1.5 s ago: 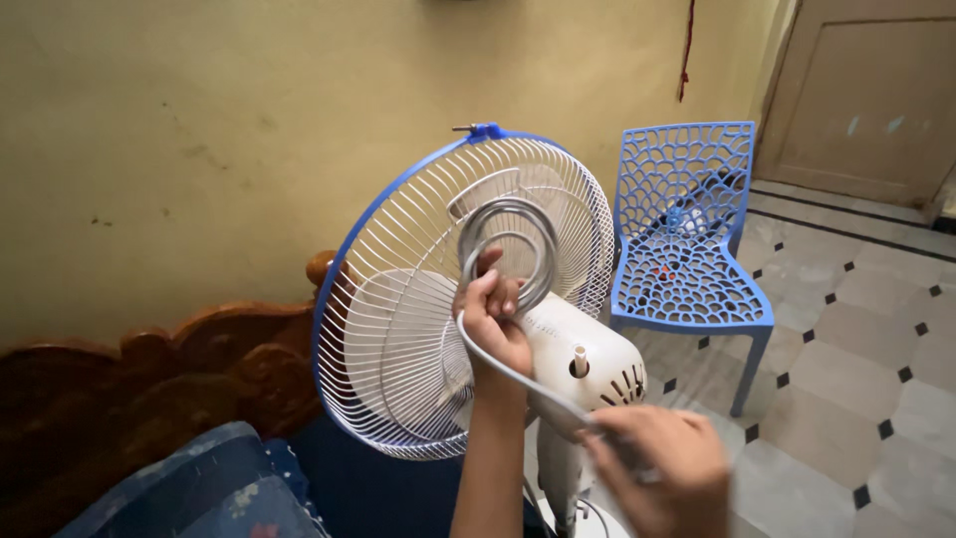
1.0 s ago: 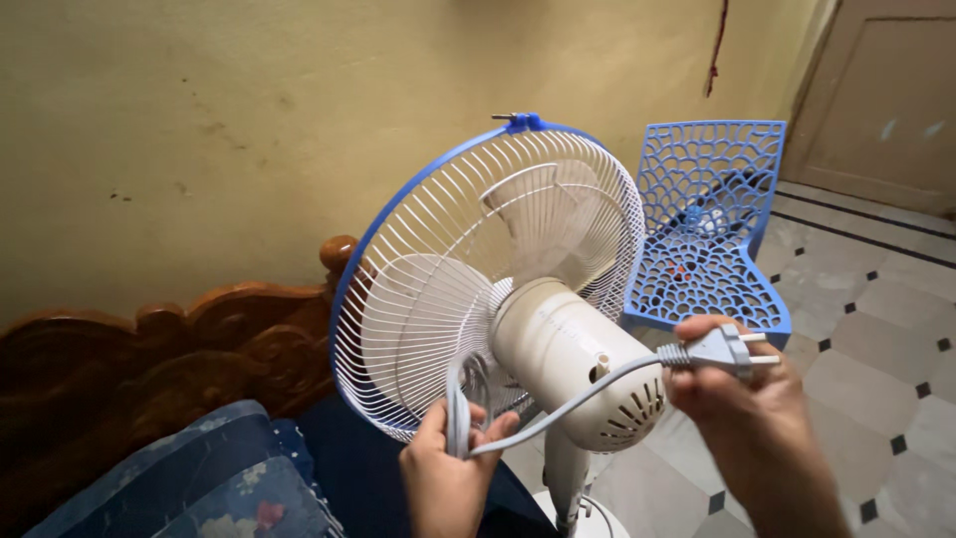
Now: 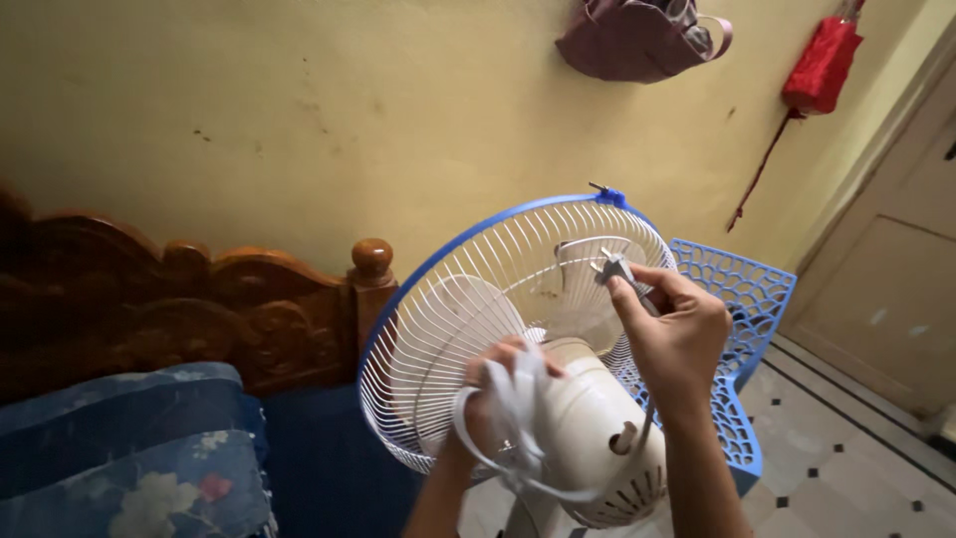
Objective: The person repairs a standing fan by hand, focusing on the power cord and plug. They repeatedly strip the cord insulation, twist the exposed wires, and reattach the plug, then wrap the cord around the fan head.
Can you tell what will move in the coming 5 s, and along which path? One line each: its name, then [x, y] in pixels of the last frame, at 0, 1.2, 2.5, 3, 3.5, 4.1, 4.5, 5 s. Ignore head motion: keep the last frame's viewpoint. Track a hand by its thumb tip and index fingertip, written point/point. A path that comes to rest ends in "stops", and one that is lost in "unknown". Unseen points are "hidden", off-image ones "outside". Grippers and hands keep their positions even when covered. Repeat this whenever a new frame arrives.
grey power cord with two-pin plug: [535, 418] [550, 477] [562, 401] [621, 386] [582, 371] [574, 356] [586, 359] [587, 371]
left hand: [519, 377]/[539, 374] [572, 421]/[558, 425] [591, 375]/[585, 344] [419, 487]/[415, 459] [451, 448]/[444, 391] [563, 366]/[570, 355] [586, 366]/[596, 361] [570, 366]/[587, 384]
right hand: [618, 280]/[631, 268] [591, 354]/[595, 347] [579, 370]/[579, 356] [643, 356]/[636, 374] [572, 380]/[586, 374] [623, 369]/[615, 353] [612, 381]/[609, 359] [608, 364]/[588, 358]

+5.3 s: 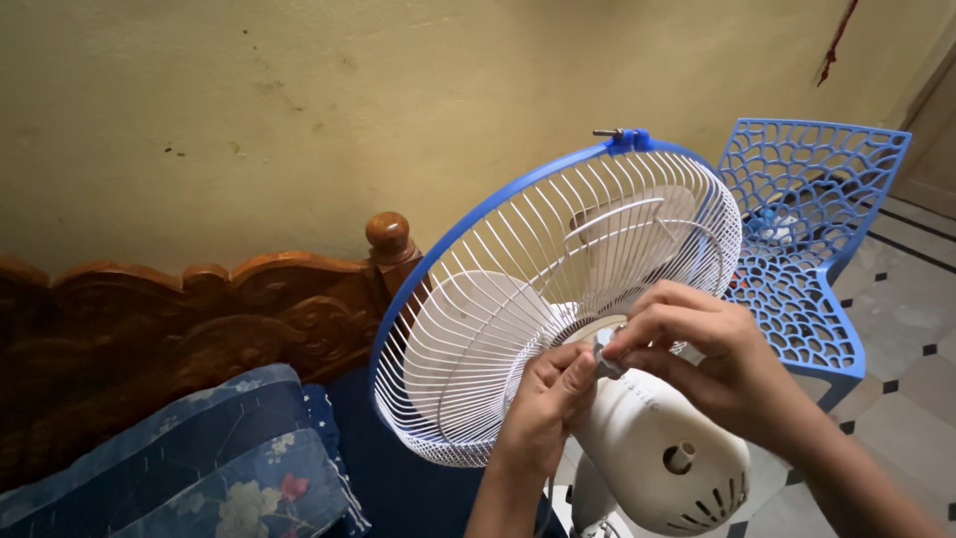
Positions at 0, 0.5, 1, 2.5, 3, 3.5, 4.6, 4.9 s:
grey power cord with two-pin plug: [606, 356] [606, 362] [607, 342] [607, 375] [621, 374] [624, 373] [619, 360] [627, 367]
left hand: [588, 352]/[601, 378] [603, 379]/[607, 364] [608, 352]/[615, 349] [624, 387]/[609, 374] [635, 389]/[621, 383] [628, 387]/[631, 380] [633, 376]/[639, 376] [638, 377]/[638, 380]
right hand: [629, 362]/[620, 347] [637, 368]/[628, 361] [646, 347]/[624, 335] [648, 370]/[638, 361] [655, 368]/[645, 368] [660, 372]/[648, 364] [646, 350]/[621, 343] [652, 358]/[632, 349]

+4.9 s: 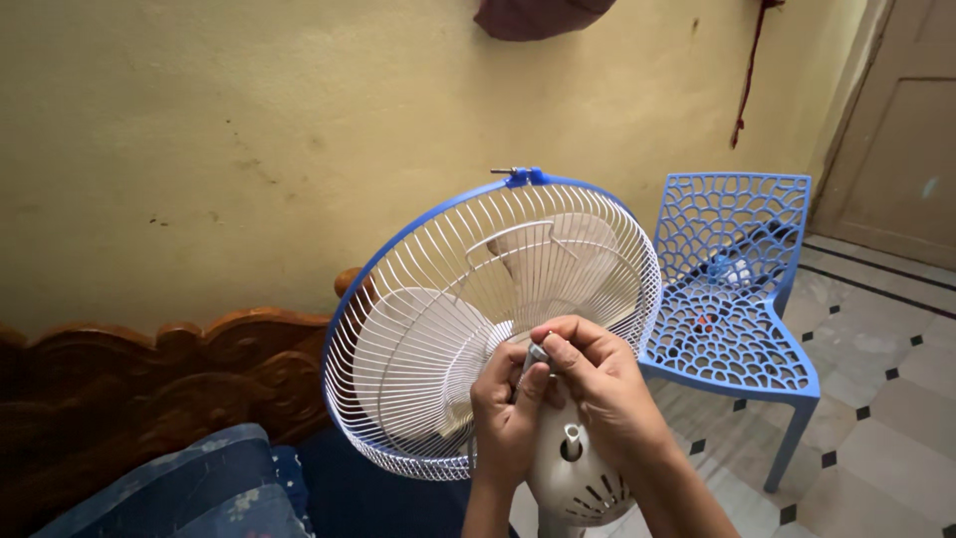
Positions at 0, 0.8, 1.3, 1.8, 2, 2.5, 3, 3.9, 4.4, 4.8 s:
left hand: [543, 361]/[548, 368] [556, 375]/[549, 376] [546, 373]/[554, 376] [549, 372]/[553, 377] [548, 370]/[552, 372] [537, 374]/[551, 374] [530, 368]/[551, 364] [524, 369]/[544, 371] [514, 367]/[539, 363] [515, 370]/[543, 363]
right hand: [552, 343]/[539, 340] [553, 345]/[551, 350] [557, 340]/[546, 345] [557, 342]/[552, 346] [556, 345]/[551, 351] [581, 331]/[556, 333] [562, 345]/[555, 349] [559, 346]/[554, 345] [565, 340]/[540, 342] [547, 359]/[533, 353]

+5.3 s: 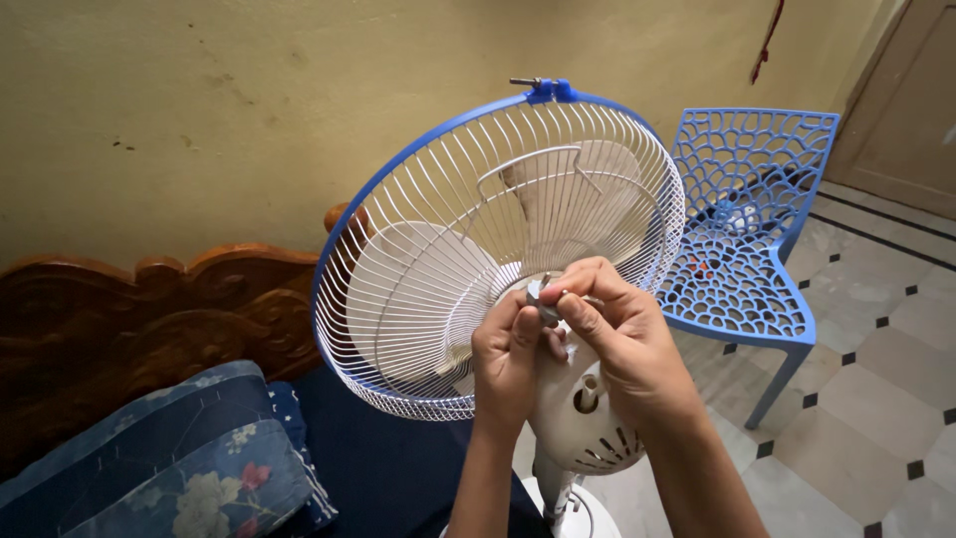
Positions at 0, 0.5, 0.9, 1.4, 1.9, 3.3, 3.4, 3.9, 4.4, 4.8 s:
left hand: [530, 313]/[560, 307] [529, 301]/[532, 289] [530, 267]/[543, 262] [543, 277]/[537, 284] [538, 281]/[542, 279] [539, 281]/[534, 271] [541, 275]/[548, 272] [545, 285]/[545, 275] [530, 284]/[531, 271] [546, 299]/[537, 256]
right hand: [565, 301]/[551, 300] [552, 297]/[540, 268] [556, 292]/[553, 265] [569, 286]/[563, 283] [580, 282]/[567, 270] [576, 283]/[577, 278] stops

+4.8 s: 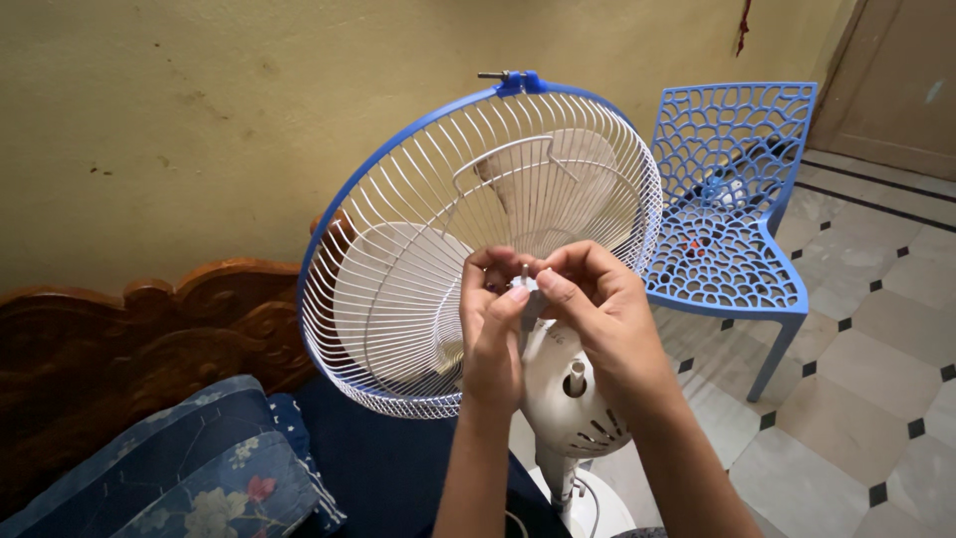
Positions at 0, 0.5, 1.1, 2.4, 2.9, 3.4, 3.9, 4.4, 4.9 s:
grey power cord with two-pin plug: [524, 293] [533, 270] [535, 273] [518, 266] [545, 270] [534, 287] [529, 294] [515, 297] [521, 292]
left hand: [518, 294]/[508, 252] [528, 285]/[537, 276] [510, 280]/[527, 282] [507, 288]/[527, 282] [531, 295]/[538, 296] [521, 327]/[515, 323] [496, 347]/[498, 342] [507, 329]/[505, 316] [512, 324]/[508, 325]
right hand: [550, 275]/[547, 272] [549, 267]/[542, 258] [521, 293]/[533, 260] [540, 271]/[532, 258] [534, 274]/[525, 274] [531, 281]/[527, 292] [540, 266]/[538, 286] [518, 295]/[523, 307] [534, 281]/[542, 306]

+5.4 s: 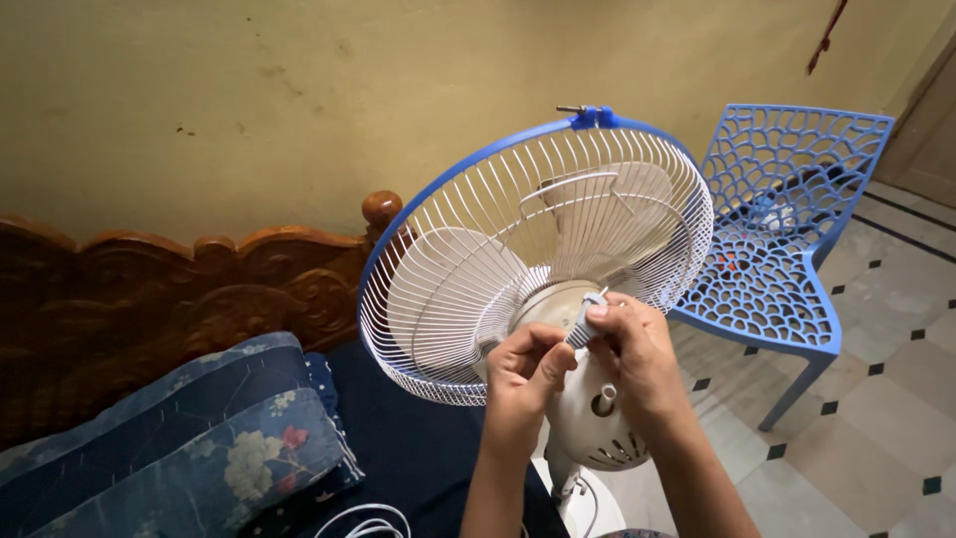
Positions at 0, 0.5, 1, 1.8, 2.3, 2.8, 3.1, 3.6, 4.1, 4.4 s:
grey power cord with two-pin plug: [586, 321] [562, 326] [561, 332] [575, 328] [574, 330] [561, 332] [565, 334] [584, 340] [593, 337] [588, 325]
left hand: [570, 348]/[574, 343] [549, 360]/[538, 353] [551, 356]/[534, 339] [558, 356]/[562, 345] [557, 363]/[556, 349] [554, 366]/[548, 356] [566, 371]/[552, 366] [573, 371]/[566, 359] [508, 394]/[516, 416] [473, 380]/[480, 392]
right hand: [598, 310]/[591, 323] [587, 314]/[568, 300] [573, 338]/[571, 298] [597, 312]/[570, 310] [595, 309]/[565, 309] [576, 316]/[556, 299] [583, 309]/[560, 317] [579, 318]/[570, 324] [624, 291]/[611, 303] [615, 297]/[634, 272]

